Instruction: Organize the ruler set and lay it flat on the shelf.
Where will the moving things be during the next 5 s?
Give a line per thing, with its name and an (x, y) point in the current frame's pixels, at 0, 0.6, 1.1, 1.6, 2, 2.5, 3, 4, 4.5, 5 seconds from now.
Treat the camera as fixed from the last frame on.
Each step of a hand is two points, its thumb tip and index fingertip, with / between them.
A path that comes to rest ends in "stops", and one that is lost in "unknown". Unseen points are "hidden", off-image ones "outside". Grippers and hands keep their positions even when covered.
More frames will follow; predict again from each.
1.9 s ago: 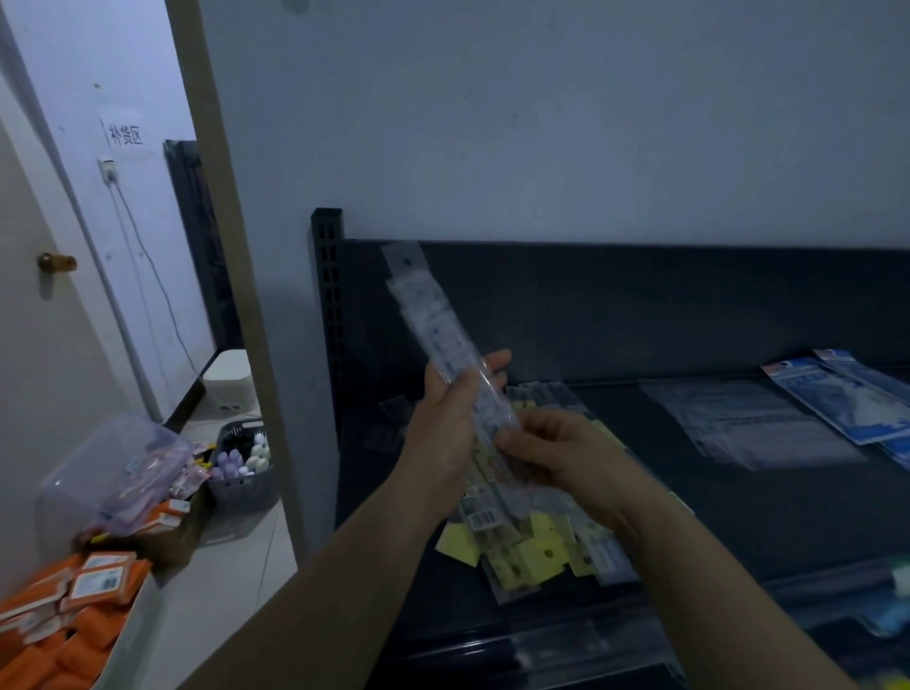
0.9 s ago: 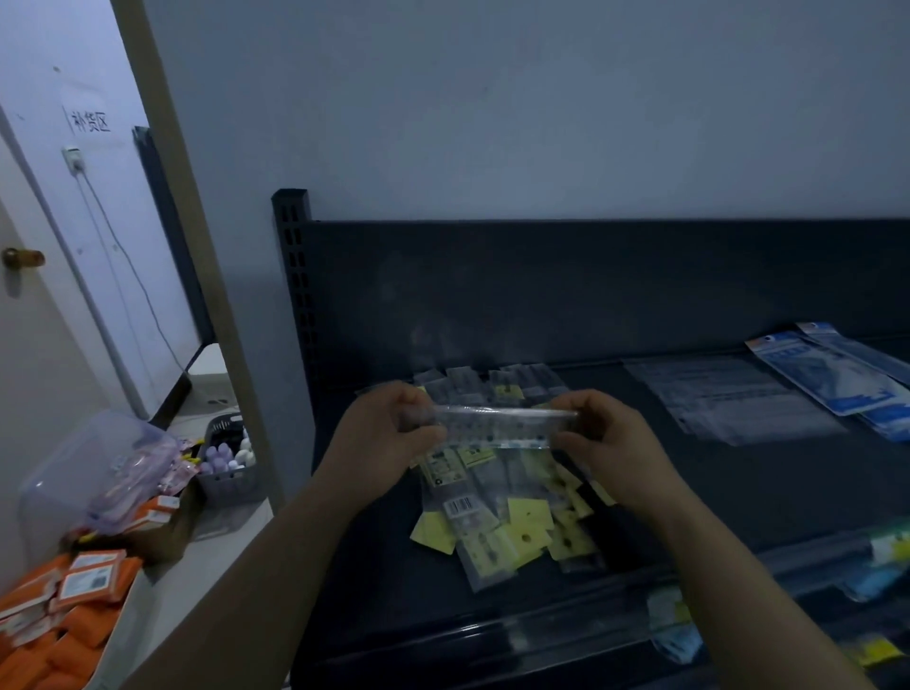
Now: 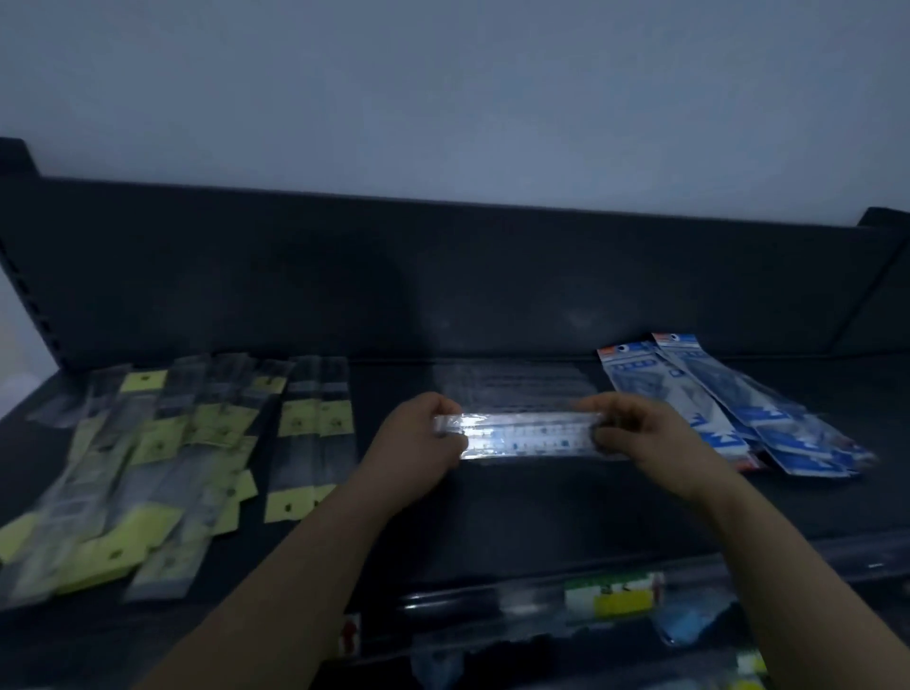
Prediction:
bunch of clear packaged rulers: (523, 435) (550, 466) (559, 481) (523, 472) (523, 472) (523, 472) (561, 477) (650, 325) (550, 485) (555, 486)
left hand: (460, 442)/(464, 424) (502, 461)/(502, 439) (484, 477)/(483, 483) (442, 444)/(434, 445) (244, 421)/(242, 429) (367, 427)/(367, 430) (512, 470)/(490, 423) (626, 345)/(624, 349) (487, 422)/(457, 389) (526, 494)/(507, 457)
right hand: (593, 434)/(574, 409) (605, 481)/(578, 435) (652, 498)/(610, 475) (577, 438)/(560, 415) (395, 410)/(384, 390) (495, 448)/(487, 427) (644, 462)/(634, 434) (663, 295)/(657, 283) (617, 502)/(596, 488) (610, 501)/(611, 459)

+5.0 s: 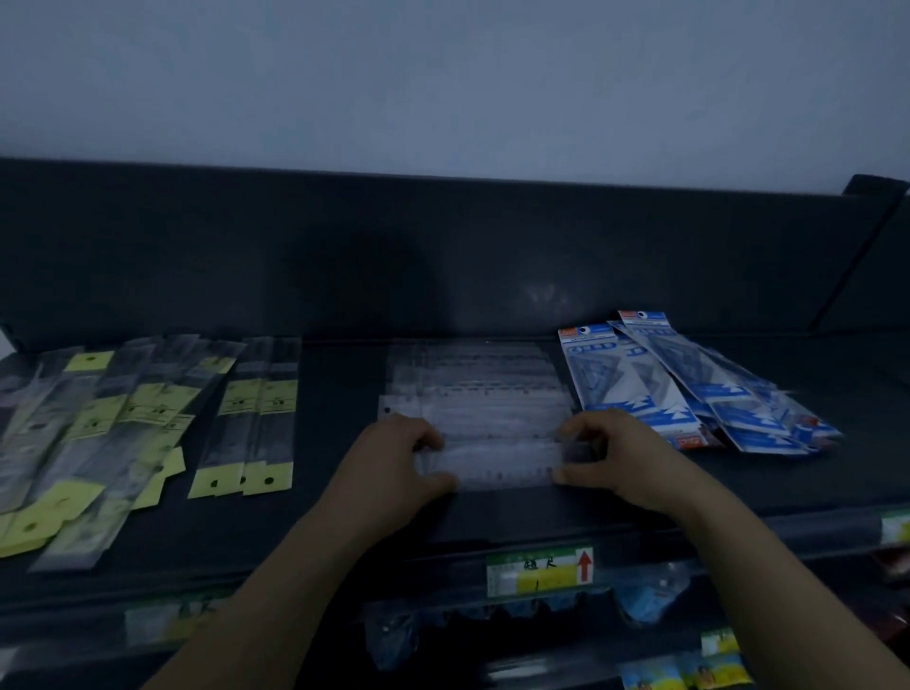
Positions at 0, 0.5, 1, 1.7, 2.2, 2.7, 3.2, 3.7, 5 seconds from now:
bunch of clear packaged rulers: (495, 464) (426, 462) stops
bunch of yellow-tagged rulers: hidden hidden (5, 429) outside outside outside outside outside (27, 357)
left hand: (461, 472)/(446, 435) (318, 393)/(304, 364) (47, 439)/outside outside outside outside outside outside (35, 343)/(68, 359)
right hand: (552, 479)/(556, 437) (432, 400)/(435, 361) (115, 390)/(133, 357) (87, 421)/(102, 430) (69, 439)/(91, 430) (73, 378)/(31, 382) (69, 364)/(93, 339) (158, 431)/(171, 433) (117, 384)/(112, 382)

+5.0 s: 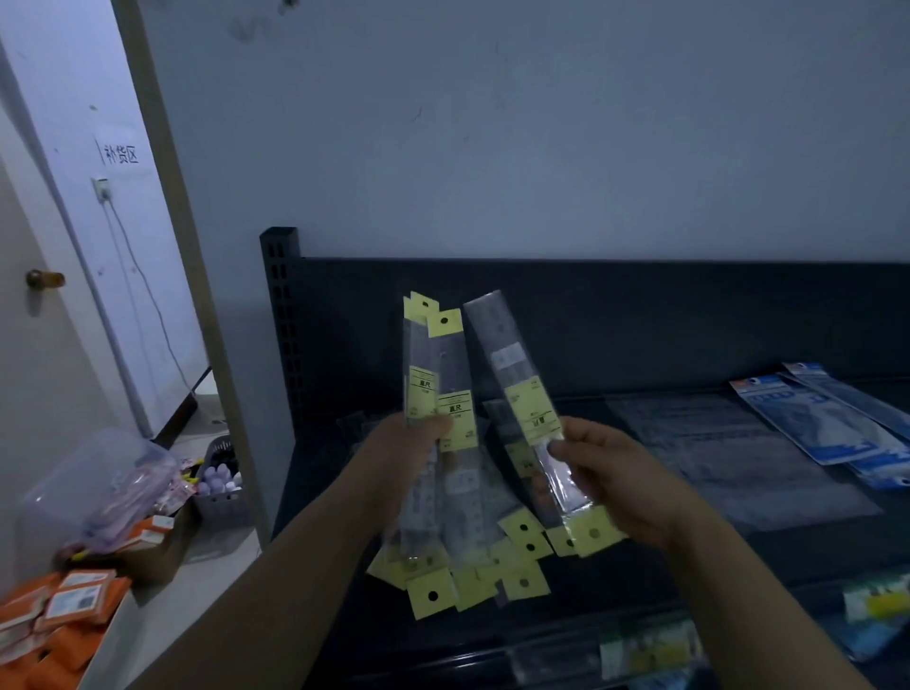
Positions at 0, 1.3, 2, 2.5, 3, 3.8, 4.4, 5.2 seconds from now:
bunch of yellow-tagged rulers: (437, 427) (438, 448) (435, 445) (502, 464) (454, 442) (444, 450) (387, 463) (460, 454)
pair of yellow-tagged rulers: hidden (546, 457) (583, 422) (553, 472) hidden hidden hidden hidden
yellow-tagged ruler: hidden hidden (557, 467) (557, 467) (556, 466) (548, 497) hidden hidden
left hand: (449, 414)/(465, 427) (453, 472)/(472, 457) (446, 456)/(472, 451) (538, 445)/(540, 496) (465, 461)/(490, 442) (448, 398)/(476, 447) (410, 474)/(424, 468) (476, 465)/(492, 460)
right hand: (544, 447)/(524, 446) (527, 491)/(559, 467) (593, 444)/(588, 444) (606, 484)/(580, 466) (558, 481)/(580, 465) (613, 467)/(595, 447) (489, 433)/(493, 427) (558, 476)/(575, 480)

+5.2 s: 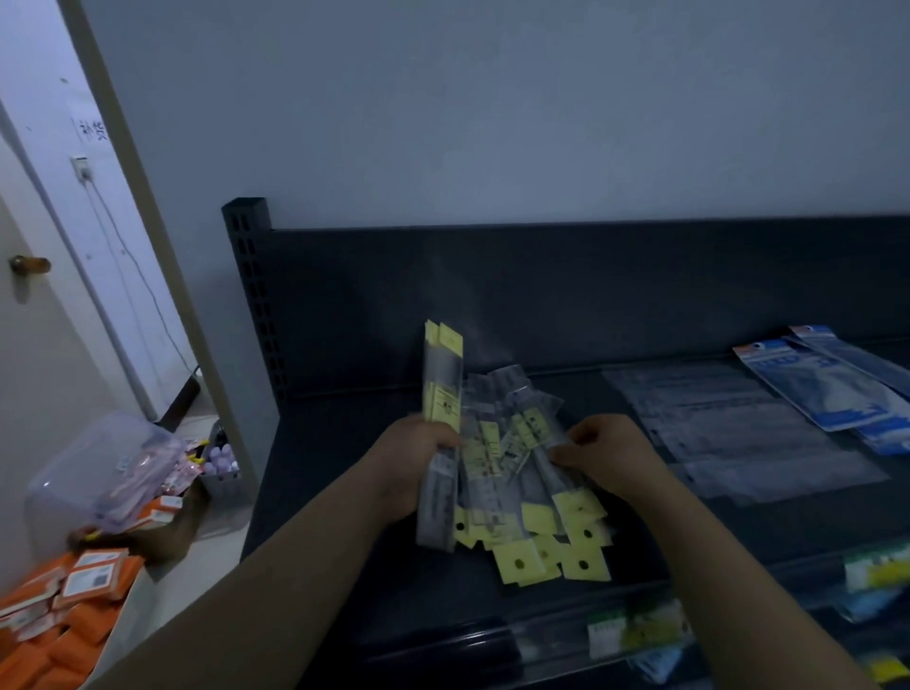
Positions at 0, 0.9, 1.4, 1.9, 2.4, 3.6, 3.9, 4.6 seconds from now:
bunch of yellow-tagged rulers: (441, 434) (398, 432) (402, 471) (375, 467) (374, 491) (365, 482) stops
pair of clear packaged rulers: hidden hidden hidden hidden (507, 409) (470, 408) (435, 443) (448, 397)
left hand: (459, 443)/(476, 439) (407, 405)/(431, 409) (412, 446)/(430, 457) (379, 440)/(378, 453) (414, 435)/(395, 413) (500, 420)/(505, 429) (454, 437)/(473, 447) (465, 403)/(491, 399)
right hand: (548, 452)/(566, 454) (459, 453)/(478, 452) (565, 441)/(598, 460) (507, 479)/(533, 473) (582, 426)/(579, 458) (563, 442)/(547, 452) (568, 473)/(552, 462) (541, 462)/(532, 447)

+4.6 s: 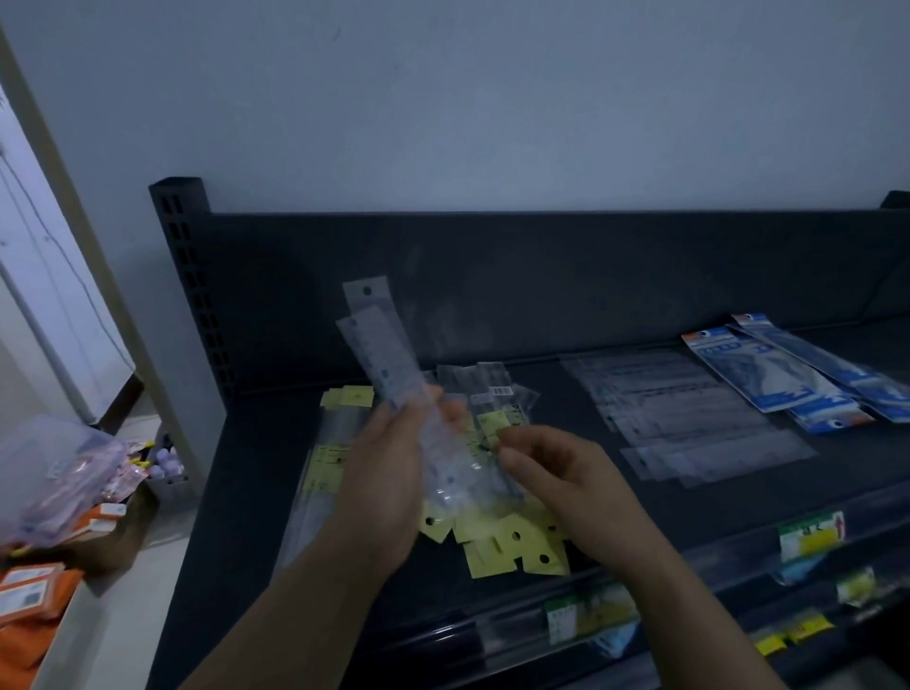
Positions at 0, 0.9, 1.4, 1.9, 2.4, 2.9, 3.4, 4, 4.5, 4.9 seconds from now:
pair of clear packaged rulers: (405, 391) (638, 367) (686, 401) (665, 348) (716, 456) (727, 471) (730, 478) (735, 486) stops
bunch of yellow-tagged rulers: hidden hidden hidden hidden hidden hidden hidden (475, 466) (427, 427) (463, 371)
left hand: (424, 397)/(450, 392) (589, 357)/(606, 370) (730, 400)/(718, 428) (707, 358)/(710, 348) (698, 442)/(679, 411) (739, 470)/(713, 461) (729, 466)/(694, 449) (496, 449)/(449, 464) (438, 419)/(427, 433) (393, 382)/(362, 351)
right hand: (501, 454)/(492, 440) (821, 398)/(786, 391) (730, 365)/(713, 331) (737, 410)/(727, 396) (791, 442)/(759, 419) (819, 469)/(781, 450) (812, 451)/(772, 420) (605, 440)/(578, 405) (509, 407)/(508, 389) (550, 367)/(550, 368)

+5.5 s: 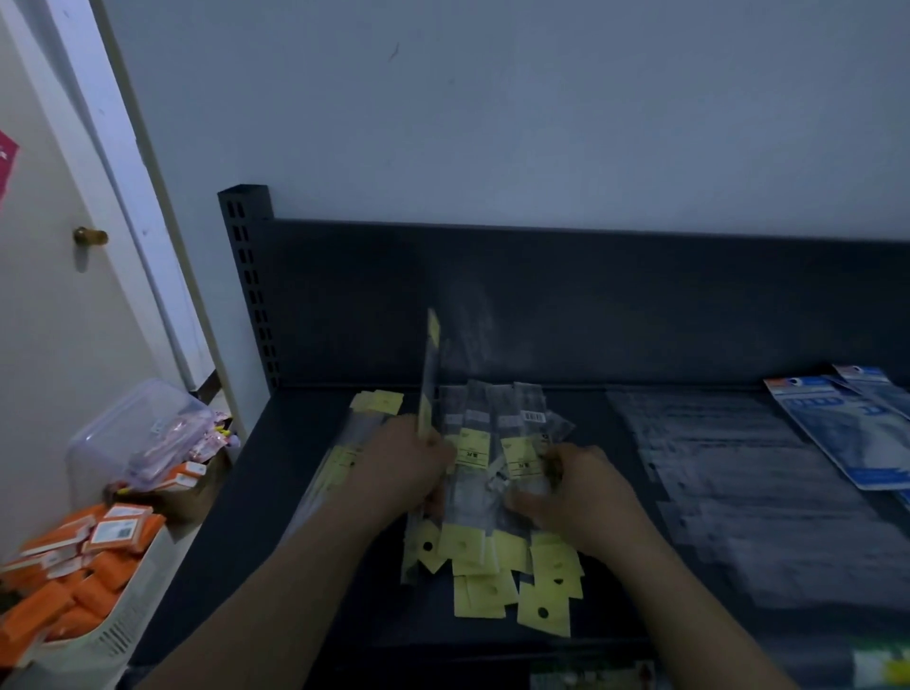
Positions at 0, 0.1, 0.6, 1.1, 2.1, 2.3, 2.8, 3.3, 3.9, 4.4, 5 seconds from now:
bunch of yellow-tagged rulers: (424, 441) (440, 437) (462, 421) (425, 430) (387, 376) (369, 415) (351, 456) (426, 507) (417, 487) (436, 502) (407, 525)
yellow-tagged ruler: (529, 477) (532, 469) (550, 453) (510, 430) (396, 393) hidden hidden hidden hidden hidden hidden
yellow-tagged ruler: hidden hidden hidden hidden (481, 476) (477, 475) (480, 423) (481, 502) hidden hidden hidden
yellow-tagged ruler: hidden hidden hidden hidden hidden (541, 492) (541, 492) (541, 492) (566, 440) (540, 467) hidden
left hand: (450, 449)/(440, 470) (482, 482)/(455, 485) (508, 490)/(463, 447) (472, 441)/(460, 444) (436, 371)/(450, 384) (394, 349)/(401, 388) (374, 414)/(397, 424) (480, 473)/(501, 498) (449, 464)/(466, 465) (483, 436)/(510, 473) (477, 527)/(445, 524)
right hand: (503, 491)/(529, 467) (515, 482)/(539, 466) (565, 452)/(558, 475) (508, 446)/(505, 442) (510, 431)/(498, 443) (478, 479)/(517, 498) (533, 444)/(528, 466) (555, 447)/(550, 430) (579, 460)/(576, 475) (611, 462)/(604, 428) (534, 448)/(542, 400)

